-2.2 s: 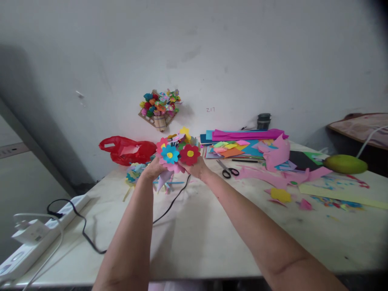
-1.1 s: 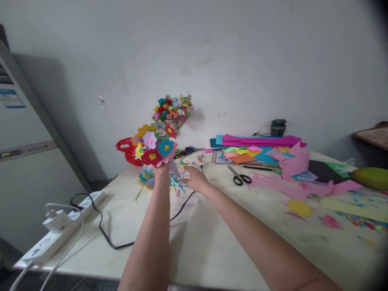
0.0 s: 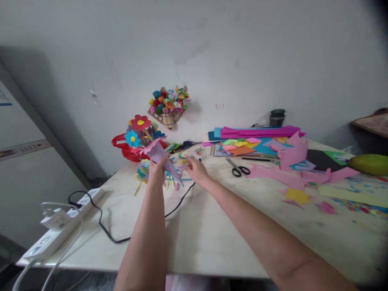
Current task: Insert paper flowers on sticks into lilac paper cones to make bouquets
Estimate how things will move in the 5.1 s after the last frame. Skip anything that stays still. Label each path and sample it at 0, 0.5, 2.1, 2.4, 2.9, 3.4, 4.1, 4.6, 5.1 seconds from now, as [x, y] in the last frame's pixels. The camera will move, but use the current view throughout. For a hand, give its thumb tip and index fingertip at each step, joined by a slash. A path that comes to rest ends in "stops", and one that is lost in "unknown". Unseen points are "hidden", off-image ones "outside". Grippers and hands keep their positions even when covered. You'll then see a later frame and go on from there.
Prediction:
paper flower bouquet in lilac cone: [152, 147] [141, 148] [122, 156] [115, 157] [113, 157] [125, 158] [123, 158] [124, 158] [135, 154]
left hand: [168, 154]/[164, 152] [152, 156]/[151, 158] [136, 165]/[136, 167] [130, 166]/[131, 167] [128, 166]/[129, 168] [137, 168]/[137, 169] [137, 167]/[138, 169] [138, 166]/[138, 166] [146, 166]/[143, 166]
right hand: [185, 166]/[184, 161] [185, 174]/[185, 171] unknown

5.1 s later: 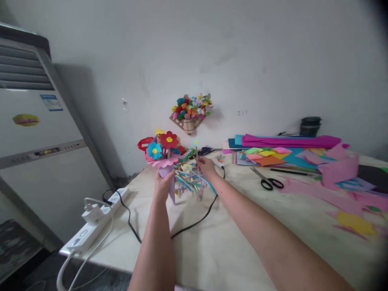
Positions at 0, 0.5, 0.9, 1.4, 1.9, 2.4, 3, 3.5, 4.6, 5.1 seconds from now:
paper flower bouquet in lilac cone: [165, 158] [188, 154] [193, 157] [193, 160] [195, 160] [195, 161] [198, 162] [200, 162] stops
pale blue paper flower on lilac stick: [197, 150] [222, 145] [239, 143] [248, 135] [233, 139] [228, 139] [230, 137] [232, 137] stops
left hand: [176, 170]/[171, 169] [194, 171]/[184, 163] [197, 173]/[188, 168] [197, 174]/[190, 170] [197, 175]/[190, 171] [197, 174]/[189, 168] [199, 177]/[192, 168] stops
right hand: [197, 161]/[194, 161] [217, 155]/[216, 156] [231, 144]/[228, 148] [238, 134]/[232, 140] [223, 141]/[217, 147] [218, 144]/[217, 150] [218, 145]/[217, 148] [219, 146]/[221, 154] [221, 151]/[221, 153] [222, 152]/[220, 152]

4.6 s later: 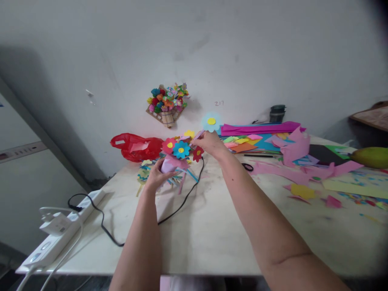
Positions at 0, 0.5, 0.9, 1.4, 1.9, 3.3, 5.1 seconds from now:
pale blue paper flower on lilac stick: [204, 129] [203, 130] [199, 136] [198, 138] [196, 139] [193, 143] hidden
right hand: [193, 142]/[192, 145] [193, 143]/[193, 143] [188, 149]/[188, 149] [186, 149]/[186, 149] [185, 152]/[186, 149] [184, 152]/[183, 150] unknown

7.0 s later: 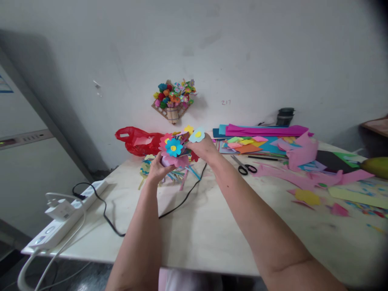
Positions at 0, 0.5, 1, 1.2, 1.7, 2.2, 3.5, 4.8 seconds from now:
paper flower bouquet in lilac cone: [174, 151] [173, 151] [174, 151] [174, 151] [173, 151] [173, 151] [157, 144] [172, 148]
pale blue paper flower on lilac stick: [195, 138] [195, 138] [195, 138] [192, 139] [192, 140] [192, 139] [247, 118] hidden
left hand: [175, 165]/[169, 156] [176, 165]/[169, 156] [176, 164]/[169, 155] [176, 164]/[169, 154] [176, 164]/[170, 155] [175, 164]/[169, 156] [165, 155]/[153, 150] [179, 156]/[173, 150]
right hand: [188, 145]/[186, 142] [187, 145]/[186, 143] [187, 146]/[184, 143] [188, 146]/[185, 143] [185, 146]/[183, 142] [186, 146]/[183, 141] [243, 115]/[233, 114] [182, 160]/[177, 156]

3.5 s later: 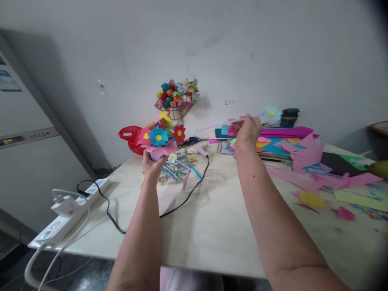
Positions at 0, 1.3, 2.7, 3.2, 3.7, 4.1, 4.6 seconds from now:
paper flower bouquet in lilac cone: [160, 143] [175, 148] [166, 146] [166, 146] [161, 146] [156, 146] [165, 144]
pale blue paper flower on lilac stick: [252, 118] hidden hidden [207, 172] stops
left hand: [168, 154]/[156, 149] [182, 155]/[176, 149] [181, 152]/[169, 145] [176, 152]/[168, 144] unknown
right hand: [247, 115]/[237, 114] [185, 159]/[180, 155] [189, 169]/[183, 159] [195, 148]/[188, 148] [184, 154]/[182, 150] [179, 177]/[181, 173] [183, 176]/[183, 173]

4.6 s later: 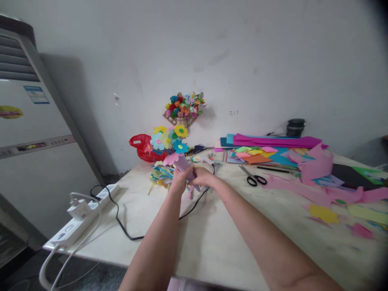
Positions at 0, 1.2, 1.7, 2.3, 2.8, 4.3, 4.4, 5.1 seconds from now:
paper flower bouquet in lilac cone: [173, 152] [194, 150] [197, 151] [197, 150] [198, 150] [196, 149] stops
left hand: [193, 165]/[189, 163] [197, 171]/[187, 167] [198, 171]/[187, 168] stops
right hand: [190, 184]/[189, 180] [208, 151]/[208, 153] [214, 151]/[213, 153] [214, 151]/[214, 152] [214, 150]/[212, 152] [217, 145]/[215, 147] [217, 144]/[216, 146] [218, 142]/[216, 144]

